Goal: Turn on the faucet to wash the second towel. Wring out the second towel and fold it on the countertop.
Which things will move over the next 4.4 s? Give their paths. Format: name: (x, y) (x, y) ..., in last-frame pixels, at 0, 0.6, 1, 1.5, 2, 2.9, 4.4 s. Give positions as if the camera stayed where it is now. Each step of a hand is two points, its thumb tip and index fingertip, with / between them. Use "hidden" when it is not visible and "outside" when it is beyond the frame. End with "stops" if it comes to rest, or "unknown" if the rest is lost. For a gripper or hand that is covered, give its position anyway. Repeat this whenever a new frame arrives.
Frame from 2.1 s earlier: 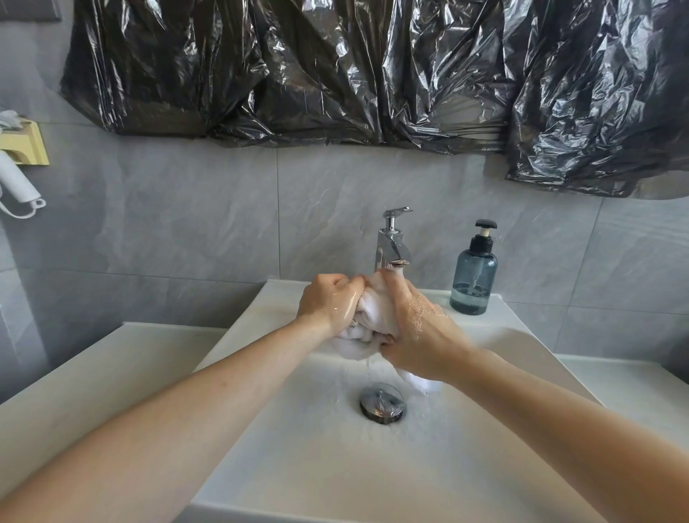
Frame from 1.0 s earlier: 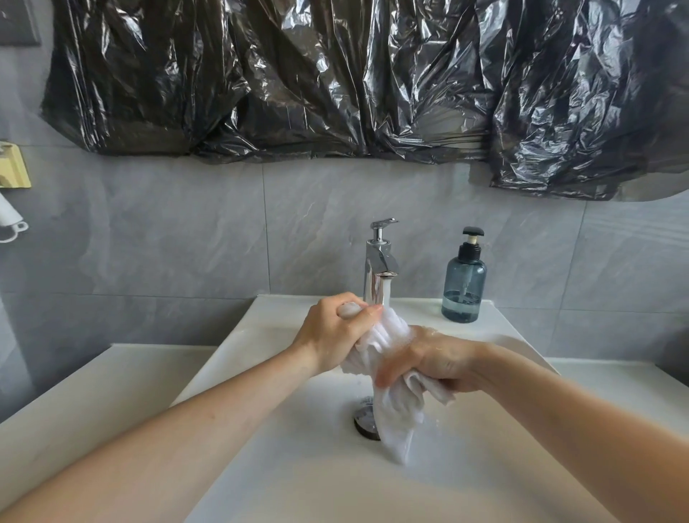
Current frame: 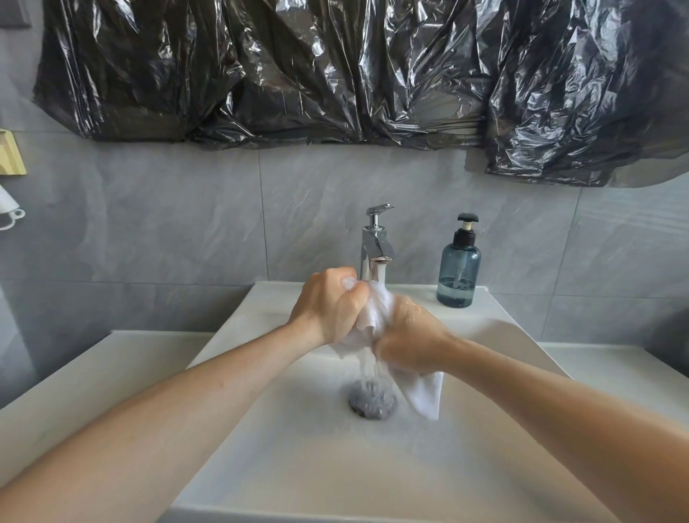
white towel: (376, 327) (374, 330) (377, 328) (383, 325) (399, 380) (336, 368) (408, 328)
chrome faucet lever: (379, 209) (379, 209) (379, 209) (386, 233) (382, 213) stops
left hand: (358, 284)/(339, 299) (358, 287)/(342, 307) (365, 257)/(352, 247) (399, 234)/(401, 220) (380, 413)/(379, 333) (350, 415)/(311, 331) (327, 369)/(327, 286)
right hand: (383, 346)/(370, 326) (378, 354)/(380, 310) (383, 355)/(382, 320) (382, 352)/(386, 315) (390, 393)/(399, 387) (419, 170)/(413, 213) (424, 266)/(405, 260)

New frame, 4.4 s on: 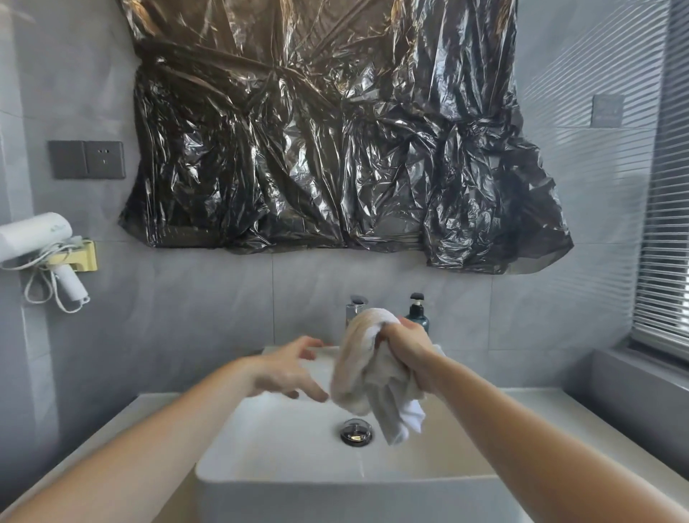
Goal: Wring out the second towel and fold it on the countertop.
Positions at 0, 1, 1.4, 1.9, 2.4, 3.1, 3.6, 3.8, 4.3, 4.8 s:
white towel: (375, 372) (377, 380) (362, 381) (371, 377) (365, 372) (361, 384) (366, 363) (378, 355) (356, 371) (352, 366)
left hand: (329, 397)/(326, 348) (355, 404)/(388, 337) (343, 379)/(352, 363) (350, 384)/(355, 369) (342, 361)/(373, 331) (332, 383)/(346, 375) (337, 370)/(354, 335) (340, 368)/(361, 324) (333, 365)/(356, 345) (324, 367)/(337, 353)
right hand: (381, 334)/(371, 331) (364, 403)/(362, 406) (361, 412)/(370, 396) (377, 405)/(378, 379) (364, 410)/(366, 408) (368, 407)/(366, 389) (369, 396)/(380, 363) (382, 394)/(383, 389) (340, 410)/(355, 404) (350, 397)/(356, 370)

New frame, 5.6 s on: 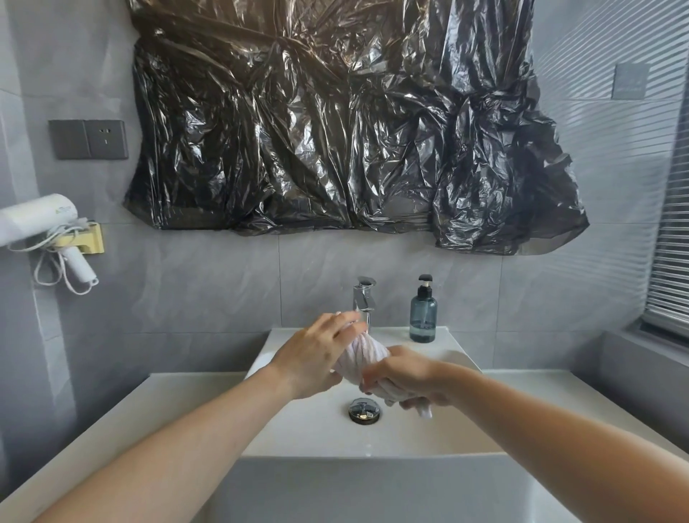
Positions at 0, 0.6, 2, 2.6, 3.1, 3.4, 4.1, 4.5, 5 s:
white towel: (364, 357) (362, 381) (328, 520) (395, 515) outside outside (372, 411) outside outside
left hand: (338, 378)/(360, 328) (330, 384)/(346, 365) (266, 445)/(265, 449) (293, 471)/(285, 488) (327, 402)/(302, 400) (344, 397)/(319, 404) (199, 333)/(143, 338) outside outside
right hand: (364, 387)/(368, 380) (367, 400)/(363, 379) (399, 443)/(400, 464) (471, 422)/(462, 438) (450, 474)/(468, 445) outside (569, 302)/(557, 301) outside outside

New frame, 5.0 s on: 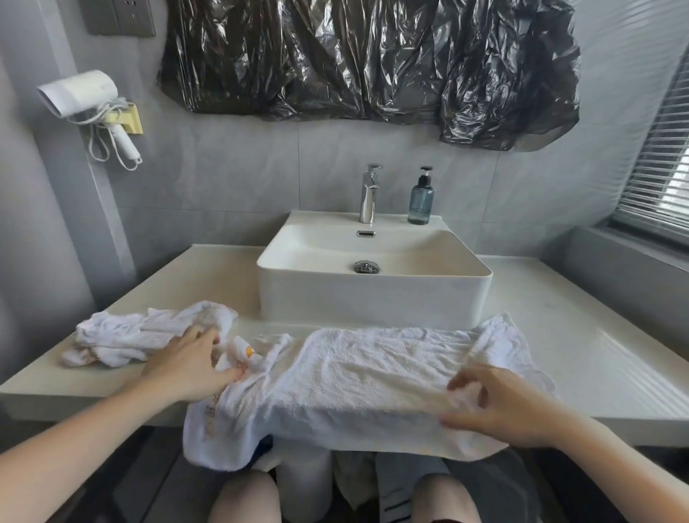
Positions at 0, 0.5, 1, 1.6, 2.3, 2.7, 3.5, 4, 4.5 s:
white towel: (361, 388) (358, 381) (423, 381) (436, 393) (438, 391) (444, 389) (448, 392) (440, 360) (441, 360)
left hand: (252, 367)/(225, 347) (237, 311)/(230, 313) (414, 271)/(412, 267) (477, 305)/(482, 307) (399, 356)/(397, 346) (393, 350)/(395, 343) (373, 427)/(408, 419) (378, 316)/(368, 330) (402, 349)/(385, 337)
right hand: (441, 417)/(448, 390) (476, 367)/(472, 346) (490, 347)/(481, 332) (489, 351)/(500, 331) (498, 380)/(479, 354) (551, 381)/(528, 378) (549, 427)/(523, 396) (504, 338)/(523, 337) (482, 358)/(505, 349)

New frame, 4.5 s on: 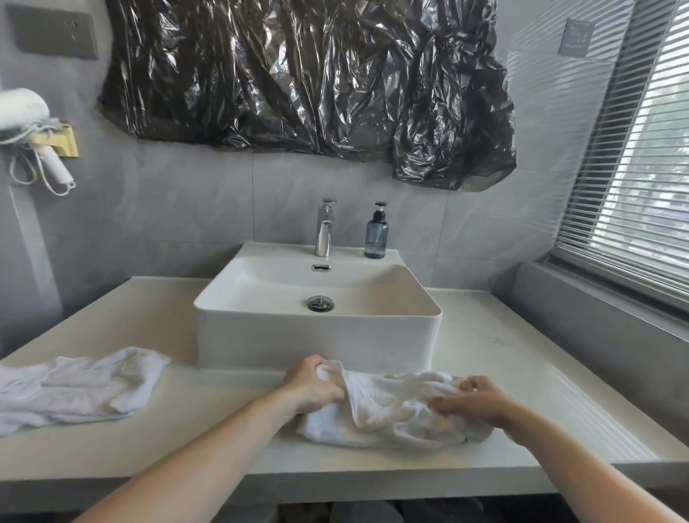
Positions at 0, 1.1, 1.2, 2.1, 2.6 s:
white towel: (390, 409) (283, 365) (233, 346) (128, 323) (124, 320)
left hand: (349, 397)/(333, 383) (230, 333)/(226, 342) (174, 313)/(174, 324) (88, 307)/(82, 297) (122, 354)/(110, 324)
right hand: (430, 406)/(453, 393) (334, 332)/(332, 335) (287, 314)/(287, 320) (156, 302)/(163, 273) (140, 337)/(147, 330)

